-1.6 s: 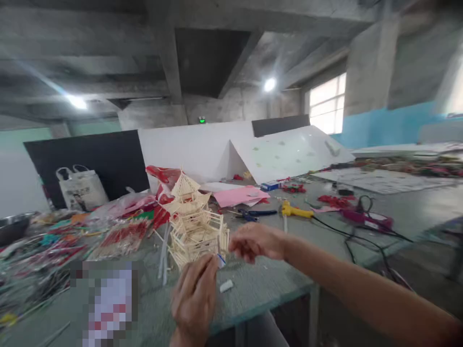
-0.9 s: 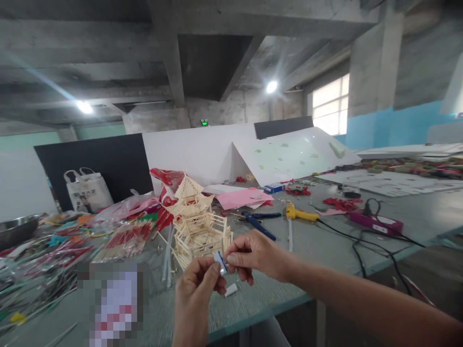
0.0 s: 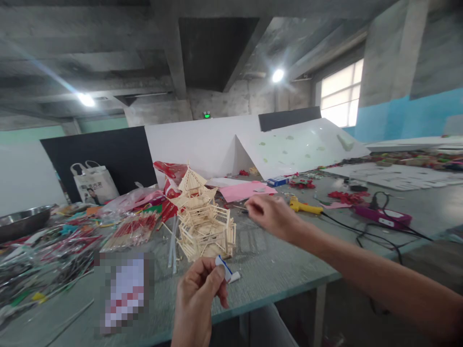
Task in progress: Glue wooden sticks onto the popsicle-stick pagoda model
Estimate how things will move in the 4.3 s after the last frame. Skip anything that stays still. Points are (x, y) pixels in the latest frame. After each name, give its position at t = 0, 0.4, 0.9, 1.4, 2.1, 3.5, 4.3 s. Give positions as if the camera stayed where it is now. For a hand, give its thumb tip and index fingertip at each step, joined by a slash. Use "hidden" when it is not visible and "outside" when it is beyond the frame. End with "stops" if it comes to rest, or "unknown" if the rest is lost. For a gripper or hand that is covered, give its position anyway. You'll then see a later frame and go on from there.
small grey-white plaque: (224, 268) (221, 255) (216, 235) (214, 258) (211, 241) hidden hidden
left hand: (224, 261)/(223, 272) (223, 255)/(222, 270) (210, 235)/(207, 230) (205, 260)/(203, 268) (203, 243)/(204, 248) (206, 236)/(208, 230) (208, 236)/(210, 227)
right hand: (250, 211)/(249, 216) (234, 276)/(225, 271) (221, 232)/(223, 242) (235, 252)/(235, 256) (217, 234)/(215, 233) (217, 235)/(217, 237) (226, 252)/(222, 255)

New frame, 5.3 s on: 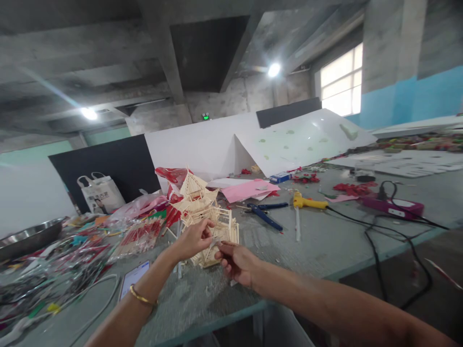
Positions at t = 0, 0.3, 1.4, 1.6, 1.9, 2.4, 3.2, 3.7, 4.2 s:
left hand: (211, 239)/(215, 230) (212, 239)/(215, 229) (211, 240)/(219, 232) (212, 241)/(220, 231) (212, 245)/(219, 230) (211, 240)/(217, 231) (214, 241)/(218, 230) (215, 241)/(216, 228) (218, 252)/(219, 256)
right hand: (218, 245)/(219, 246) (218, 245)/(218, 246) (216, 246)/(217, 248) (216, 245)/(216, 247) (215, 245)/(215, 247) (215, 247)/(214, 250) (220, 243)/(216, 235) (221, 245)/(220, 242) (227, 242)/(232, 244)

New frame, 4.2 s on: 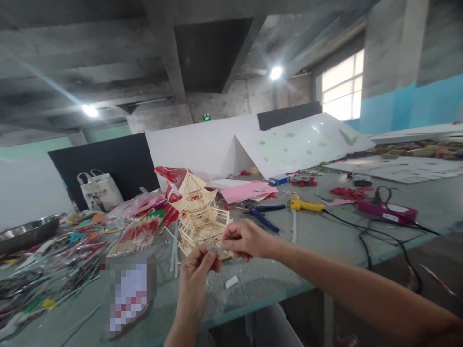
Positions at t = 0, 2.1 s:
yellow hot glue gun: (300, 204) (298, 191)
left hand: (215, 251)/(216, 255) (209, 253)/(206, 257)
right hand: (224, 241)/(229, 244) (304, 198)/(302, 194)

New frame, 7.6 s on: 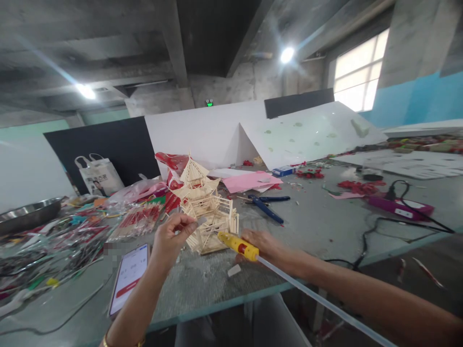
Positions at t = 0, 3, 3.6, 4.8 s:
small grey-white plaque: (200, 221) (217, 229) hidden hidden
yellow hot glue gun: (241, 247) (302, 200) stops
left hand: (196, 224)/(194, 226) (211, 228)/(210, 234) (206, 230)/(209, 233) (207, 231)/(211, 232)
right hand: (237, 262)/(243, 252) (294, 198)/(292, 192) (219, 231)/(215, 225) (217, 228)/(218, 230)

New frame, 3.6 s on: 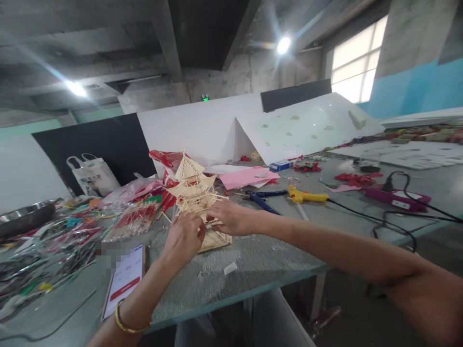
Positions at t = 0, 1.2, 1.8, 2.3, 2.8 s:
left hand: (201, 228)/(204, 232) (201, 230)/(206, 231) (205, 227)/(210, 223) (205, 227)/(210, 225) (201, 221)/(203, 219)
right hand: (214, 229)/(210, 223) (213, 226)/(213, 228) (213, 226)/(210, 226) (213, 225)/(212, 226) (221, 219)/(215, 217)

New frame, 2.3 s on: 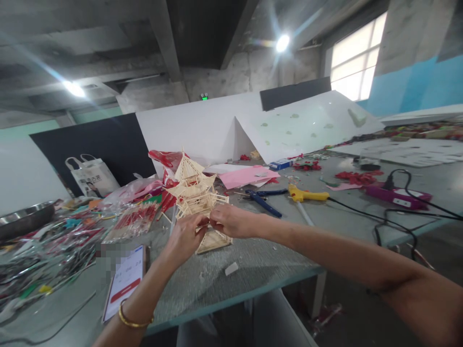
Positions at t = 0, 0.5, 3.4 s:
left hand: (205, 227)/(210, 226) (202, 221)/(203, 220) (182, 224)/(178, 225)
right hand: (214, 226)/(213, 227) (222, 220)/(215, 217) (209, 266)/(223, 270)

